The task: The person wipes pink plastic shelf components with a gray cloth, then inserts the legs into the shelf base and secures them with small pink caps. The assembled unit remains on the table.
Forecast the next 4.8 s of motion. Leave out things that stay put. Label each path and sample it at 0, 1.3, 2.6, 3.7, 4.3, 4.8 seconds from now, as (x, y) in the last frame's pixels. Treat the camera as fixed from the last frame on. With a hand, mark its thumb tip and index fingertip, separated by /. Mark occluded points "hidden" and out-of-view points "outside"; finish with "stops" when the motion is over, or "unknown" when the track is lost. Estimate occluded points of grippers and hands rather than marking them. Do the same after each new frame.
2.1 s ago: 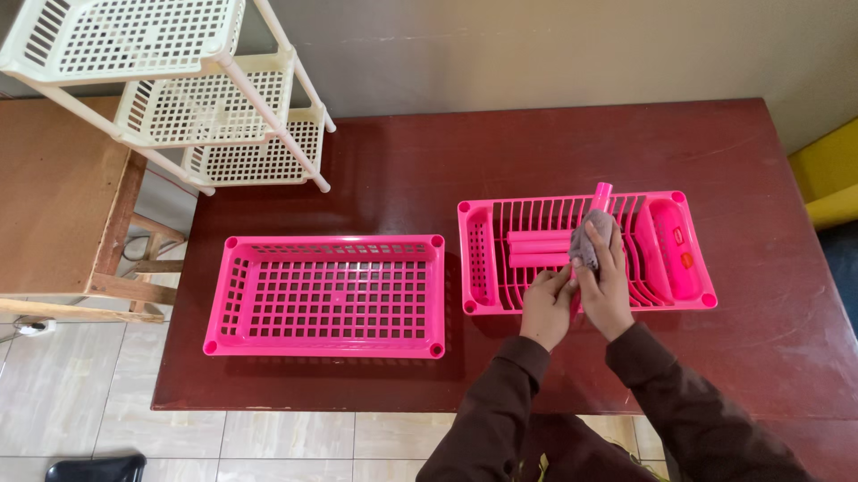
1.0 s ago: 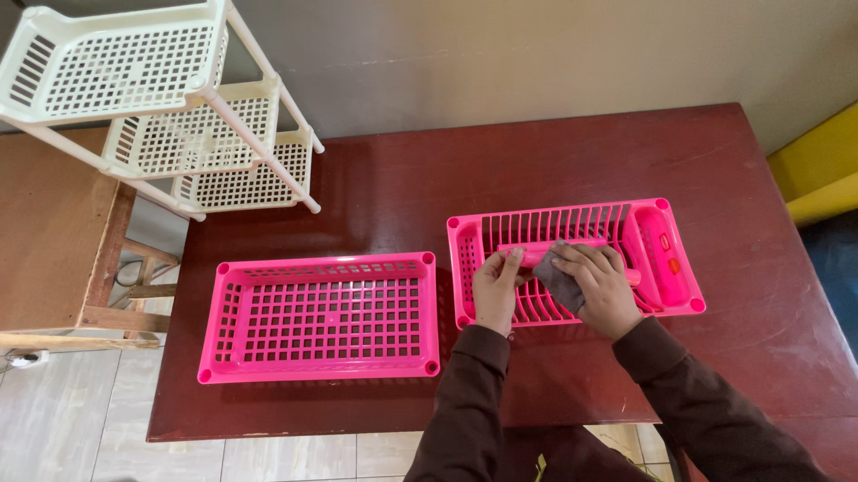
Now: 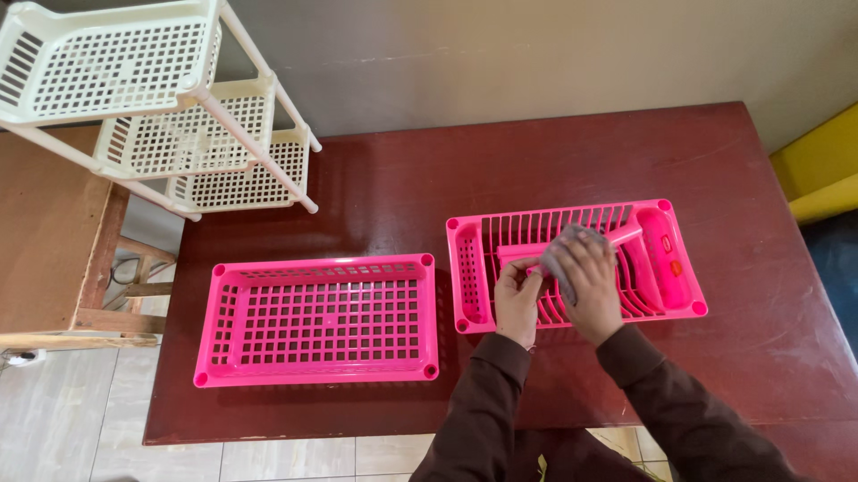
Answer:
gray cloth: (568, 260) (614, 246) (562, 274) (600, 255) (579, 269) (605, 239)
pink plastic leg tube: (585, 250) (586, 271) (573, 253) (578, 267) (591, 256) (576, 261)
left hand: (539, 268)/(537, 261) (553, 306)/(539, 287) (542, 295)/(527, 290) (537, 301)/(524, 273) (543, 298)/(538, 272) (535, 296)/(538, 275)
right hand: (566, 281)/(560, 250) (609, 268)/(601, 238) (563, 302)/(547, 275) (589, 273)/(582, 247) (573, 290)/(559, 265) (588, 257)/(584, 235)

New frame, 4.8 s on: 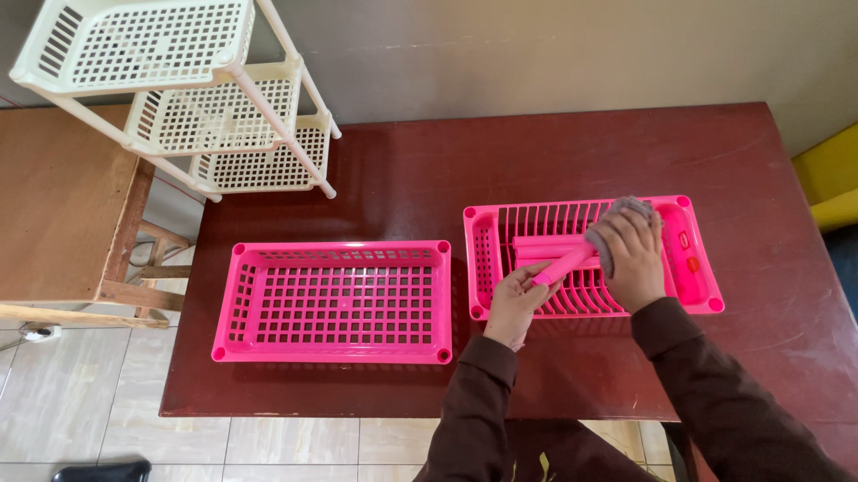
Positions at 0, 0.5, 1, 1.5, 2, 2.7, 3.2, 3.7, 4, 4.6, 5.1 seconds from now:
gray cloth: (617, 230) (624, 234) (622, 229) (619, 231) (616, 231) (572, 262) (626, 231) (627, 234) (582, 259) (629, 236) (587, 260)
pink plastic leg tube: (587, 252) (593, 254) (583, 250) (585, 249) (584, 248) (585, 233) (586, 249) (589, 255) (590, 253) (571, 261) (512, 272)
left hand: (545, 285)/(549, 265) (553, 286)/(554, 263) (540, 280)/(533, 259) (549, 280)/(538, 261) (551, 282)/(537, 269) (551, 284)/(529, 270) (545, 280)/(542, 262) (549, 289)/(542, 270) (549, 287)/(543, 266) (533, 284)/(532, 269) (448, 267)/(462, 268)
right hand: (600, 248)/(596, 225) (613, 249)/(601, 225) (611, 248)/(604, 216) (611, 254)/(601, 224) (607, 256)/(598, 223) (570, 288)/(552, 262) (605, 243)/(601, 225) (613, 249)/(603, 224) (574, 279)/(559, 256) (622, 251)/(620, 221) (584, 272)/(571, 252)

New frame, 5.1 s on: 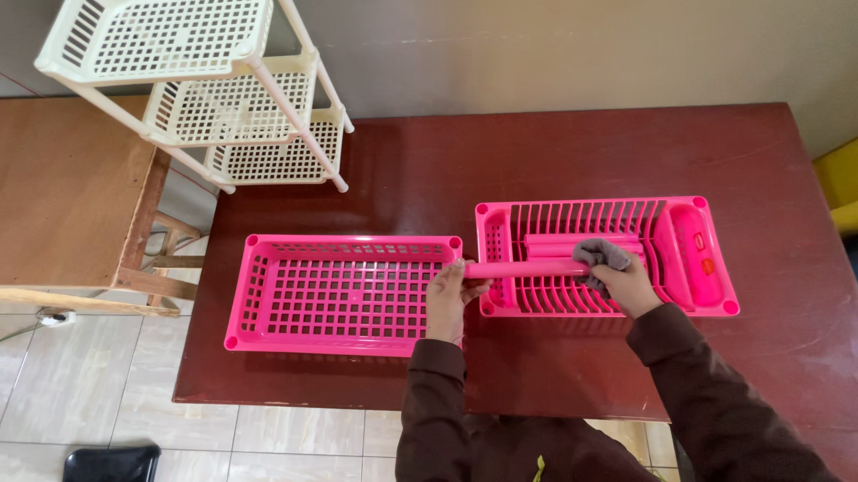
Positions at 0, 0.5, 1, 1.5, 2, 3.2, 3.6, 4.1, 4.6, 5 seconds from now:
gray cloth: (599, 258) (531, 273) (529, 273) (619, 268) (674, 262) (575, 271) (623, 264) (596, 266) (563, 269) (608, 261)
pink plastic leg tube: (524, 269) (401, 281) (388, 275) (378, 293) stops
pink plastic leg tube: (579, 262) (579, 262) (579, 262) (579, 262) (579, 262) (600, 267) (601, 266) (598, 262) (592, 262) (599, 260)
left hand: (459, 262)/(474, 264) (340, 277)/(347, 283) (339, 268)/(346, 275) (412, 251)/(405, 239) (537, 271)/(541, 254) (554, 282)/(555, 261) (558, 278)/(555, 255) (555, 274)/(557, 257) (548, 272)/(550, 259) (559, 276)/(560, 259)
right hand: (596, 270)/(584, 251) (527, 281)/(520, 257) (526, 282)/(524, 258) (616, 264)/(623, 251) (673, 266)/(675, 257) (584, 295)/(574, 257) (626, 278)/(622, 242) (607, 285)/(599, 247) (574, 292)/(566, 254) (612, 279)/(605, 246)

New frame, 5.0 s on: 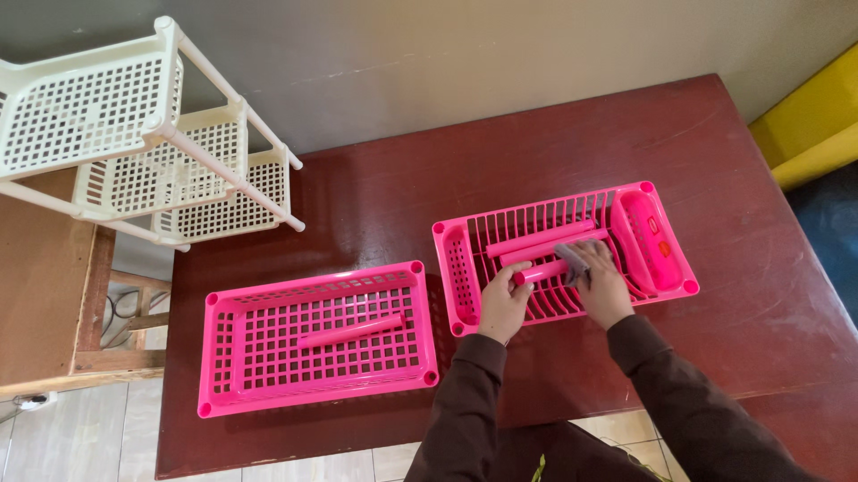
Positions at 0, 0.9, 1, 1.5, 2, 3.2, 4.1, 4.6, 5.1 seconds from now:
gray cloth: (574, 261) (562, 270) (584, 263) (564, 271) (555, 270) (618, 229) (595, 236) (560, 257) (590, 240)
pink plastic leg tube: (560, 266) (555, 269) (555, 269) (556, 272) (570, 260) (579, 259) (589, 244) (572, 251) (562, 255)
left hand: (528, 284)/(526, 266) (529, 292)/(515, 266) (531, 292)/(517, 267) (525, 287)/(514, 272) (521, 280)/(520, 268) (546, 299)/(543, 288) (553, 300)/(553, 292) (515, 266)/(512, 249) (519, 282)/(520, 272)
right hand: (581, 277)/(568, 247) (575, 291)/(558, 255) (592, 276)/(582, 241) (574, 282)/(555, 252) (562, 288)/(548, 255) (631, 213)/(614, 209) (621, 215)/(594, 214) (570, 272)/(552, 241) (592, 251)/(567, 226)

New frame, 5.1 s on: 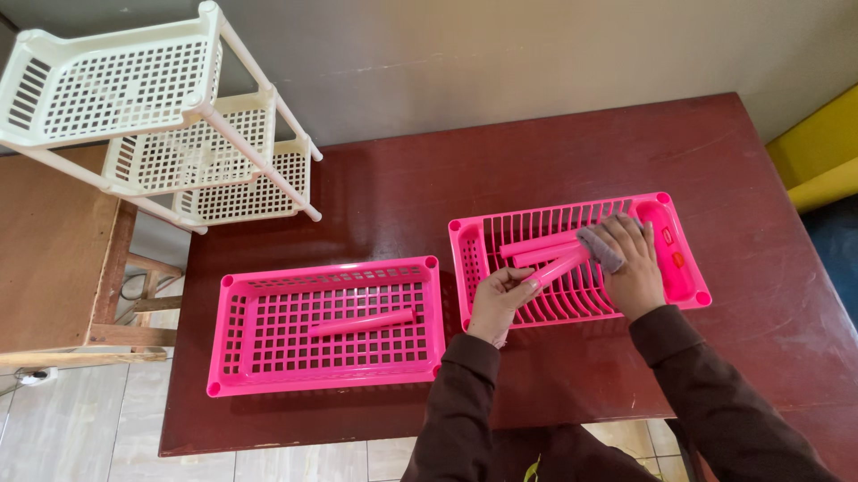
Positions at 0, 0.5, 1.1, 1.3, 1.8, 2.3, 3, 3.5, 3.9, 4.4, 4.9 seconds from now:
gray cloth: (606, 244) (613, 238) (591, 262) (621, 240) (601, 258) (588, 266) (624, 248) (648, 227) (600, 256) (495, 300) (425, 304)
pink plastic leg tube: (578, 257) (578, 254) (591, 238) (603, 250) (601, 240) (601, 238) (606, 254) (586, 258) (521, 268) (405, 303) (354, 312)
left hand: (532, 282)/(533, 273) (530, 280)/(530, 270) (567, 293)/(561, 272) (571, 301)/(568, 278) (564, 296)/(560, 274) (562, 297)/(558, 269) (567, 302)/(548, 269) (525, 283)/(523, 269) (454, 277)/(457, 271) (353, 296)/(356, 302) (316, 313)/(314, 309)
right hand: (606, 255)/(583, 229) (615, 251)/(599, 223) (588, 250)/(579, 246) (634, 225)/(621, 220) (597, 246)/(592, 237) (578, 264)/(579, 255) (620, 236)/(615, 230) (648, 221)/(644, 211) (588, 258)/(588, 246) (492, 307)/(484, 293) (438, 320)/(436, 304)

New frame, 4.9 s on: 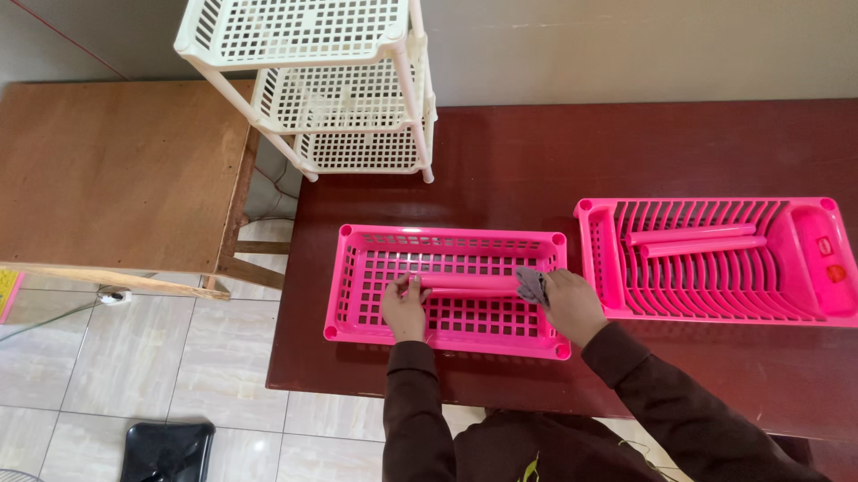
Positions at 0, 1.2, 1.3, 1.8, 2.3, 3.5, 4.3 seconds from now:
gray cloth: (532, 284) (714, 255) (735, 262) (761, 268) (765, 267) (753, 244) (797, 245)
pink plastic leg tube: (466, 281) (470, 263) stops
pink plastic leg tube: (704, 246) (704, 246) (704, 246) (704, 246) (705, 231) (765, 242) (763, 256)
left hand: (414, 277)/(410, 273) (575, 263)/(572, 244) (606, 267)/(603, 248) (627, 263)/(628, 250) (652, 264)/(646, 257) (693, 287)/(686, 273) (692, 288)/(690, 265)
right hand: (544, 303)/(546, 286) (743, 248)/(727, 241) (767, 255)/(751, 247) (795, 262)/(778, 255) (804, 261)/(774, 254) (762, 236)/(750, 231) (818, 220)/(790, 220)

